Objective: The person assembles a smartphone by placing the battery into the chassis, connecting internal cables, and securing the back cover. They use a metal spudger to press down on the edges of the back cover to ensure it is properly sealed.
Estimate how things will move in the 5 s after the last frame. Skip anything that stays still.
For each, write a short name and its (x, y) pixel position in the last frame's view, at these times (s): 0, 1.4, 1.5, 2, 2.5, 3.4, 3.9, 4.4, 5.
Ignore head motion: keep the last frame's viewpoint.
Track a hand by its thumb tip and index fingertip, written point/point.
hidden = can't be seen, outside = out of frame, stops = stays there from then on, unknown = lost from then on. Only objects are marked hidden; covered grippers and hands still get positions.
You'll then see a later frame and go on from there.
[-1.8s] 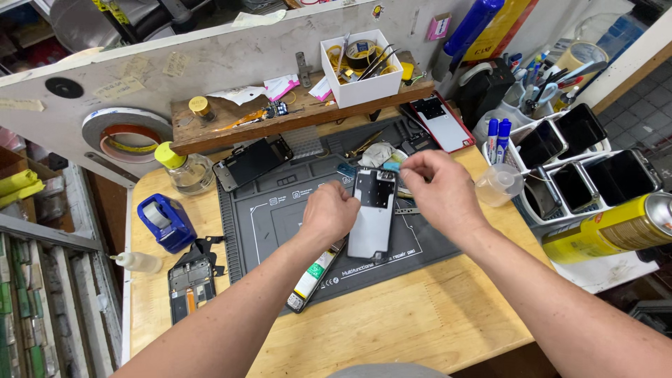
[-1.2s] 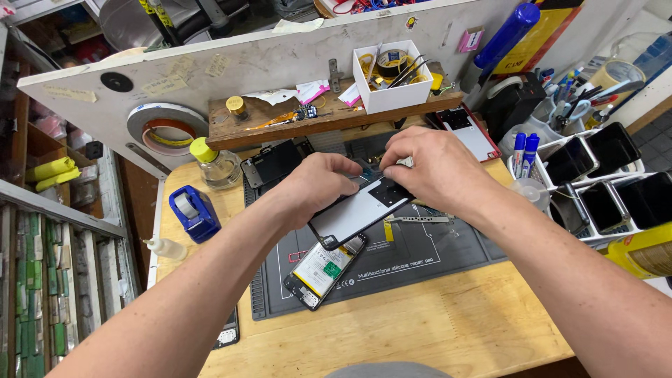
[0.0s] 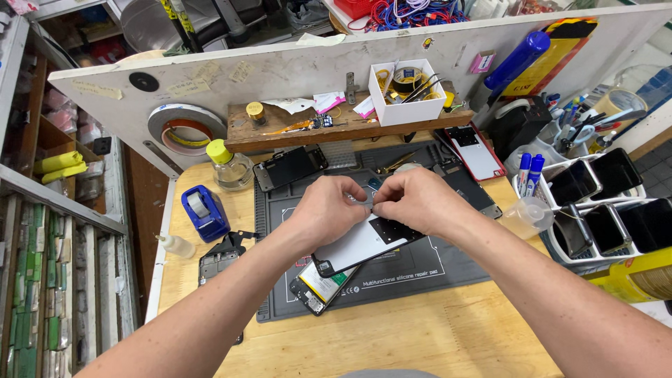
phone back cover with white inner lining: (368, 240) (371, 255) (372, 255) (356, 270) (289, 283) (281, 281) (286, 287) (290, 272) (321, 268)
left hand: (365, 214)/(361, 201) (364, 221)/(365, 214) (364, 221)/(365, 216) (348, 236)/(346, 231) (281, 260)/(275, 253) (280, 264)/(272, 261) (284, 268)/(276, 265) (288, 255)/(280, 251) (323, 247)/(315, 240)
right hand: (376, 211)/(375, 206) (376, 219)/(378, 212) (376, 221)/(375, 213) (361, 234)/(361, 232) (307, 228)/(303, 223) (314, 221)/(316, 218) (306, 234)/(305, 233) (311, 236)/(314, 234) (346, 237)/(349, 232)

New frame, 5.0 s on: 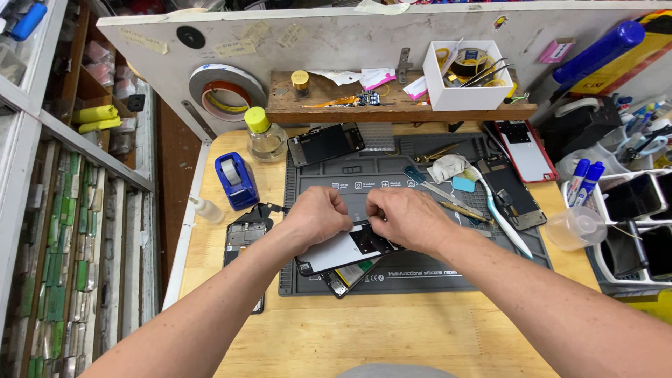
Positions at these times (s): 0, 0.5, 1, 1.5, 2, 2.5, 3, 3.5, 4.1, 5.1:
phone back cover with white inner lining: (345, 249) (362, 246) (368, 236) (368, 219) (369, 233) (377, 216) (394, 222) (407, 204) (411, 204) (414, 211)
left hand: (350, 228)/(342, 220) (368, 227)/(362, 217) (367, 208)/(363, 194) (363, 190)/(356, 176) (360, 204)/(356, 192) (364, 187)/(357, 189) (372, 187)/(372, 184) (376, 180)/(376, 177) (385, 186)/(383, 180) (383, 189)/(382, 182)
right hand: (375, 221)/(378, 216) (388, 221)/(383, 221) (398, 212)/(383, 188) (400, 196)/(398, 180) (396, 201)/(400, 200) (397, 187)/(394, 191) (420, 169)/(419, 166) (424, 179)/(428, 156) (423, 178)/(423, 174) (419, 185)/(420, 178)

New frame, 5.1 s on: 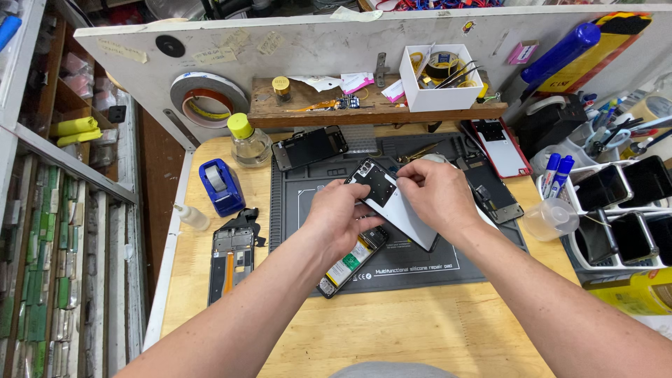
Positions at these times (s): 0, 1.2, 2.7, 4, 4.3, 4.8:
phone back cover with white inner lining: (397, 206) (401, 212) (395, 210) (335, 265) (337, 264) (344, 253)
smartphone chassis with black screen and battery: (350, 258) (350, 258) (350, 258) (362, 242) (355, 234) (370, 219)
left hand: (366, 186)/(365, 180) (374, 190)/(372, 184) (366, 188)/(365, 182) (314, 231)/(320, 234) (314, 230)/(321, 234) (316, 224)/(324, 227)
right hand: (401, 181)/(401, 174) (409, 188)/(403, 178) (398, 185)/(395, 177) (380, 251)/(373, 256) (368, 245)/(369, 239) (381, 214)/(379, 219)

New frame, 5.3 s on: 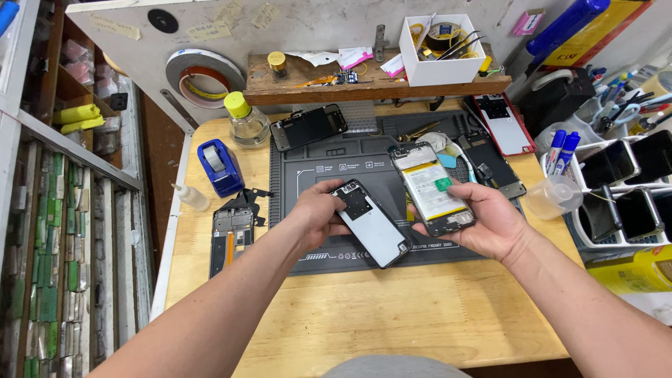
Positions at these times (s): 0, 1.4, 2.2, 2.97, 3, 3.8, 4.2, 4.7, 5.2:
smartphone chassis with black screen and battery: (430, 189) (412, 193) (423, 202) stops
left hand: (340, 204)/(342, 183) (340, 208)/(344, 200) (351, 211)/(348, 211) (335, 218)/(346, 211) (335, 217)/(346, 212) (333, 219)/(344, 218) (331, 219)/(346, 217) (338, 223)/(343, 218) (339, 221)/(344, 216)
right hand: (452, 185)/(424, 182) (406, 208)/(415, 186) (363, 217)/(362, 209) (355, 223)/(355, 221) (354, 223)/(354, 221) (354, 234)/(353, 226) stops

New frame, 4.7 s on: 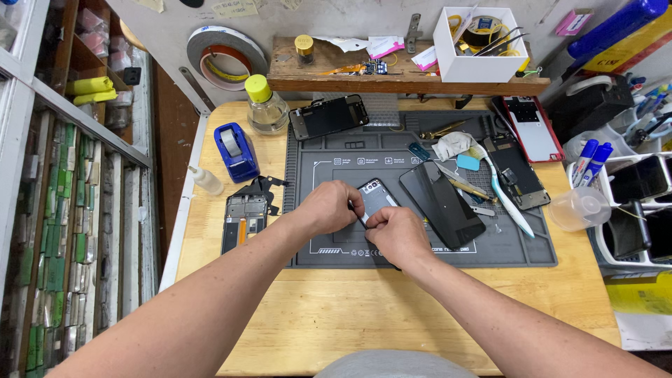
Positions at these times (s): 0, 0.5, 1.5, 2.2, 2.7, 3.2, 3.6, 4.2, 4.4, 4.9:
phone back cover with white inner lining: (384, 217) (384, 218) (388, 224) (370, 227) hidden hidden hidden hidden hidden hidden
smartphone chassis with black screen and battery: (442, 205) (442, 205) (434, 197) (388, 214) (385, 215) (386, 218) (383, 218) (413, 206) (422, 190) (431, 186)
left hand: (352, 219)/(358, 214) (353, 217)/(359, 212) (350, 206)/(355, 199) (343, 184)/(353, 179) (347, 188)/(354, 183) (361, 198)/(352, 186) (369, 199)/(350, 184) (391, 171)/(394, 161) (401, 153)/(402, 139) (405, 137)/(405, 139)
right hand: (368, 235)/(370, 227) (368, 233)/(369, 227) (426, 221)/(444, 183) (380, 239)/(394, 200) (375, 241)/(388, 205) (372, 249)/(386, 210) (374, 243)/(386, 205) (400, 167)/(411, 144) (416, 140)/(406, 138) (433, 129)/(421, 129)

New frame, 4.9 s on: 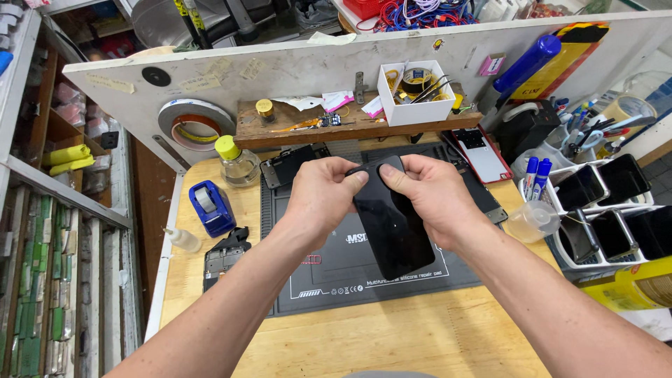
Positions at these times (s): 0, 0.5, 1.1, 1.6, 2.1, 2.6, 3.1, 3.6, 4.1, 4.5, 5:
phone back cover with white inner lining: hidden hidden hidden (394, 180) (388, 181) (381, 180) (375, 179) hidden hidden hidden hidden
smartphone chassis with black screen and battery: (391, 218) (379, 167) (389, 172) (394, 179) (388, 180) (379, 198) (369, 179) (362, 196) (368, 201) (383, 187) (378, 189)
left hand: (363, 177)/(364, 178) (364, 167)/(371, 168) (385, 175)/(386, 178) (383, 192)/(381, 184) (381, 193)/(379, 185) (359, 193)/(374, 196) (360, 194)/(388, 193) (354, 170)/(366, 175) (361, 177)/(368, 179) (378, 188)/(387, 171) (365, 187)/(381, 177)
right hand: (384, 168)/(376, 169) (403, 167)/(387, 175) (395, 189)/(377, 186) (394, 191)/(395, 172) (394, 189)/(398, 158) (389, 186)/(380, 186) (366, 198)/(373, 172) (378, 202)/(381, 168) (382, 207)/(386, 177) (402, 200)/(397, 181) (360, 236)/(388, 177)

